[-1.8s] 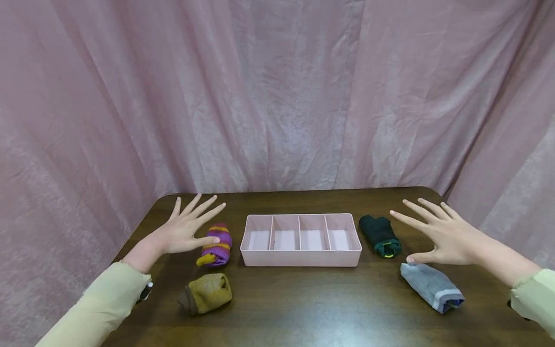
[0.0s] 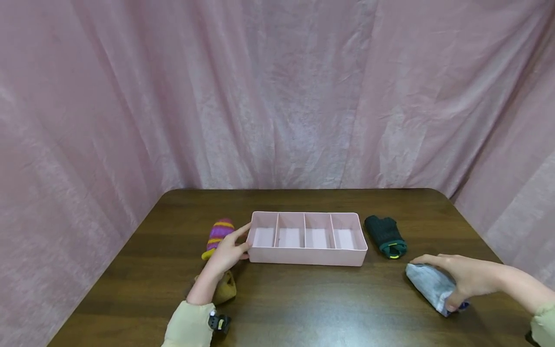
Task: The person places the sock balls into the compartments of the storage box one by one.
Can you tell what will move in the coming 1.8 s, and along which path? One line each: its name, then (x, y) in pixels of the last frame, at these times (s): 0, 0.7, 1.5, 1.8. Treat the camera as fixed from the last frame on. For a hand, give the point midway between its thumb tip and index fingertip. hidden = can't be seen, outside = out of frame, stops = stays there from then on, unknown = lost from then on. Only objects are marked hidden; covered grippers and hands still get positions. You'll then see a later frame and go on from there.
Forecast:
light gray sock ball: (435, 287) (424, 284) (417, 275) (407, 249)
right hand: (425, 283) (410, 279) (403, 270) (395, 246)

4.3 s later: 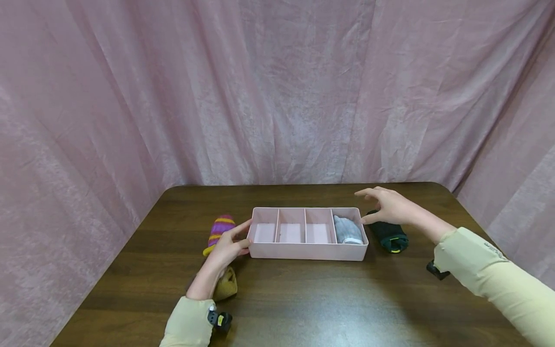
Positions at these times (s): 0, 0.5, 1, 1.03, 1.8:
dark green sock ball: (388, 233) (388, 233) (386, 231) (386, 231) (382, 220)

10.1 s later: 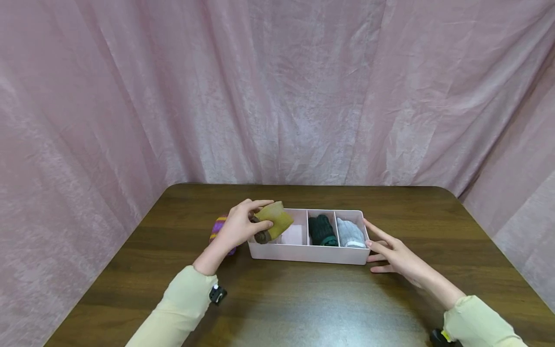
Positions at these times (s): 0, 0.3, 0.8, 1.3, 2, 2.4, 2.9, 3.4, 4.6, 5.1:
mustard brown sock ball: (271, 222) (281, 220) (291, 221) (293, 221) (293, 229) stops
left hand: (270, 212) (281, 210) (288, 211) (290, 212) (292, 212) (289, 210) (264, 203) (231, 205) (223, 228) (219, 224)

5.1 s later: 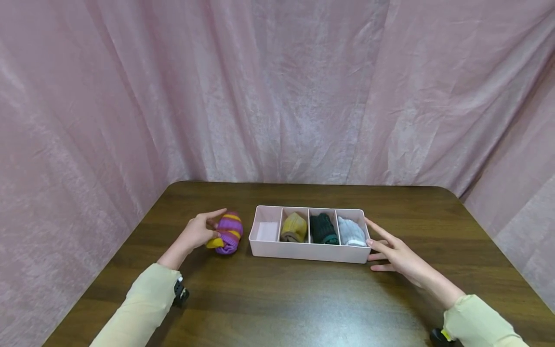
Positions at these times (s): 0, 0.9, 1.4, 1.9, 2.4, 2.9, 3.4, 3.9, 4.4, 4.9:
purple and orange striped sock ball: (228, 233) (230, 236) (231, 236) (227, 215) (248, 209) (261, 217) (265, 222) (268, 225) (267, 230) (266, 231)
left hand: (221, 221) (230, 226) (229, 224) (225, 203) (246, 197) (260, 203) (267, 209) (266, 215) stops

